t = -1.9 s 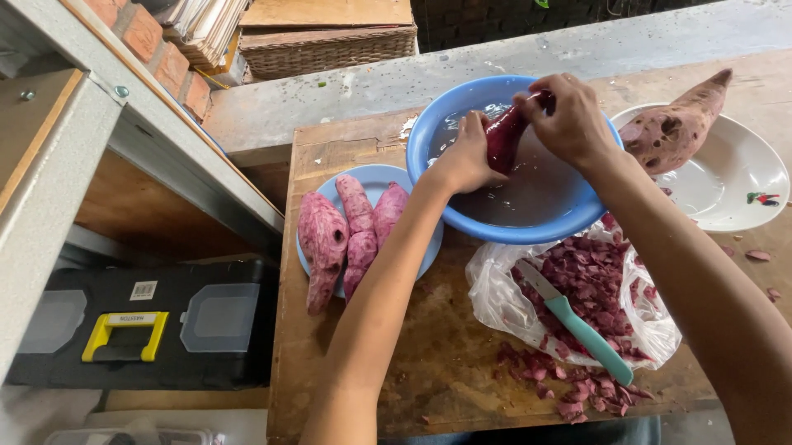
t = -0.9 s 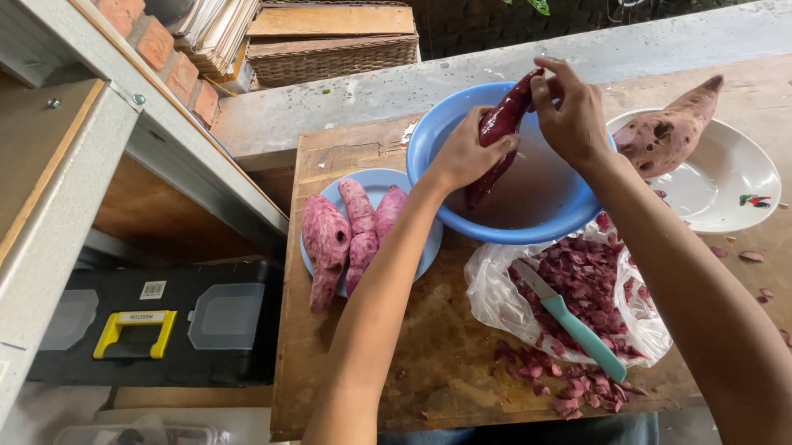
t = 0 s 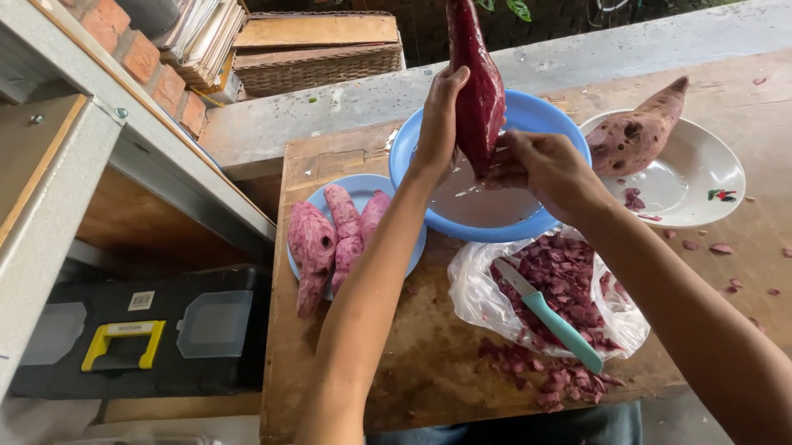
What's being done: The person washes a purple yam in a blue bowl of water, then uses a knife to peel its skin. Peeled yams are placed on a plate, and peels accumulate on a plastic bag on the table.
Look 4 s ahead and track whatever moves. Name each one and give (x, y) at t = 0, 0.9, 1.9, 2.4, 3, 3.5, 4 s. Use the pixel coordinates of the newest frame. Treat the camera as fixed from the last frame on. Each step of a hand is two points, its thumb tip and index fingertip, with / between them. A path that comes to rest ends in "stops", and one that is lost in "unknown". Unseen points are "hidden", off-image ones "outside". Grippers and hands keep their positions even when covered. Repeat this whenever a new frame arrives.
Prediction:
dark purple unpeeled yam: (479, 96) (470, 116) (489, 140) (497, 138) (504, 149) (514, 156) (505, 152)
teal-handled knife: (547, 314) (547, 314) (547, 314) (547, 314) (547, 314) (537, 303) (560, 294)
left hand: (465, 71)/(477, 70) (441, 86)/(454, 87) (468, 107)/(480, 85) (483, 105)/(492, 82) (505, 115)/(482, 73) (509, 116)/(499, 106) (500, 126)/(487, 79)
right hand: (507, 128)/(480, 150) (499, 166)/(500, 150) (505, 123)/(507, 81) (495, 148)/(499, 95) (557, 106)/(541, 113) (531, 318)/(548, 284) (563, 311)/(571, 291)

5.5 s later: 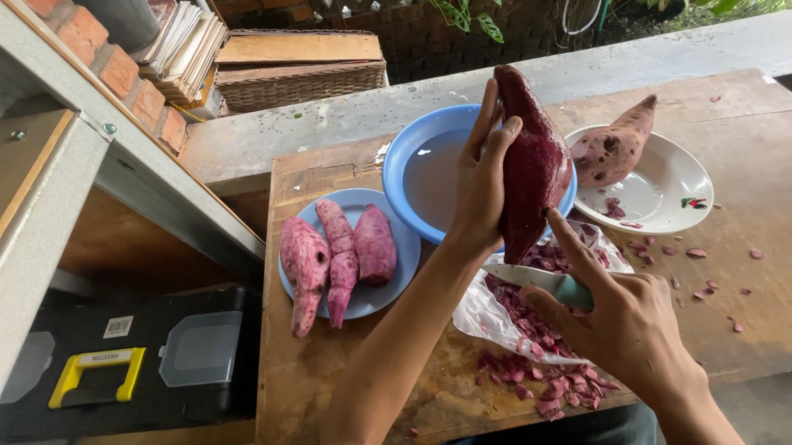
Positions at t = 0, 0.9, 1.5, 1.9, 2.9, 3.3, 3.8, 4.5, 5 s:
dark purple unpeeled yam: (533, 163) (541, 173) (537, 179) (540, 172) (543, 172) (541, 175) (535, 170) (542, 168) (553, 185)
teal-handled knife: (564, 288) (569, 282) (589, 272) (571, 281) (577, 267) (582, 252) (590, 271) (576, 281) (610, 231)
left hand: (517, 124)/(496, 80) (524, 137)/(501, 95) (520, 141)/(500, 103) (522, 135)/(498, 93) (525, 134)/(509, 92) (522, 135)/(506, 93) (513, 129)/(498, 84) (533, 130)/(499, 78) (547, 147)/(521, 95)
right hand: (531, 298)/(555, 217) (533, 289)/(557, 217) (561, 278)/(567, 213) (536, 287)/(564, 205) (538, 275)/(551, 215) (554, 248)/(550, 213) (566, 280)/(582, 202) (544, 294)/(552, 211) (592, 240)/(589, 195)

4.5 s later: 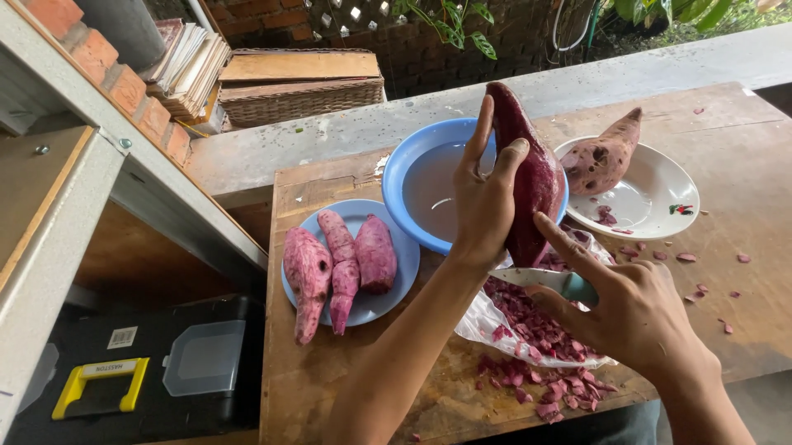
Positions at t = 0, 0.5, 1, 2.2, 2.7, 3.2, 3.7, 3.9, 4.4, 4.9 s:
dark purple unpeeled yam: (532, 177) (543, 193) (540, 187) (540, 194) (540, 195) (523, 182) (537, 181) (538, 180) (542, 185) (537, 187)
teal-handled knife: (568, 283) (598, 235) (605, 274) (596, 263) (621, 252) (590, 268) (568, 278) (572, 277) (577, 273) (574, 267)
left hand: (522, 142)/(490, 94) (536, 157)/(511, 110) (531, 149)/(505, 104) (537, 159)/(523, 104) (545, 164)/(527, 109) (513, 149)/(502, 96) (527, 150)/(513, 95) (529, 151)/(514, 94) (532, 153)/(518, 96) (521, 145)/(516, 103)
right hand: (539, 297)/(543, 217) (582, 244)/(578, 202) (558, 296)/(570, 251) (562, 271)/(560, 234) (581, 243)/(578, 235) (567, 287)/(585, 201) (533, 289)/(574, 184) (536, 292)/(580, 184) (542, 284)/(577, 183) (538, 277)/(570, 189)

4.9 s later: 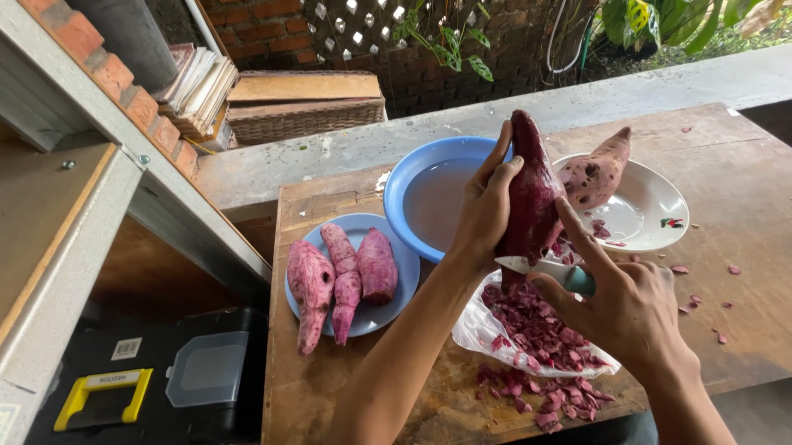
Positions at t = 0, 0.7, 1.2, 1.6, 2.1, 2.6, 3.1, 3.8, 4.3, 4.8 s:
dark purple unpeeled yam: (532, 200) (544, 202) (544, 203) (534, 210) (523, 219) (504, 200) (499, 201) (524, 216) (537, 221) (533, 220)
teal-handled knife: (569, 276) (576, 279) (584, 274) (583, 254) (581, 240) (580, 205) (579, 234) (623, 266) (588, 270) (577, 275)
left hand: (517, 160)/(511, 122) (533, 165)/(530, 120) (534, 167)/(530, 117) (531, 173)/(526, 131) (521, 182)/(518, 146) (497, 166)/(490, 133) (489, 170)/(481, 137) (525, 181)/(509, 144) (540, 188)/(520, 136) (523, 175)/(517, 129)
right hand: (535, 285)/(564, 202) (547, 293)/(583, 195) (550, 283)/(578, 193) (557, 264)/(566, 201) (564, 242)/(556, 203) (562, 226)/(560, 183) (569, 254)/(559, 200) (617, 271)/(589, 231) (562, 270)/(581, 201) (543, 273)/(573, 197)

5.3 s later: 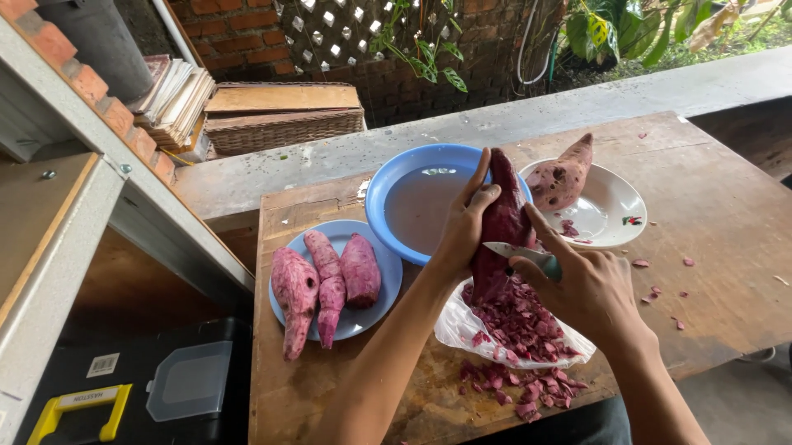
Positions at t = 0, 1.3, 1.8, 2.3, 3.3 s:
dark purple unpeeled yam: (502, 225) (514, 227) (512, 220) (512, 229) (488, 213)
teal-handled knife: (546, 262) (574, 247) (562, 256) (580, 239) (571, 274)
left hand: (496, 188)/(489, 149) (511, 183)/(499, 131) (506, 180)/(496, 129) (514, 191)/(507, 136) (476, 171)/(462, 131)
right hand: (517, 265)/(529, 204) (552, 249)/(552, 198) (531, 260)/(547, 190) (557, 237)/(552, 197) (558, 286)/(569, 216)

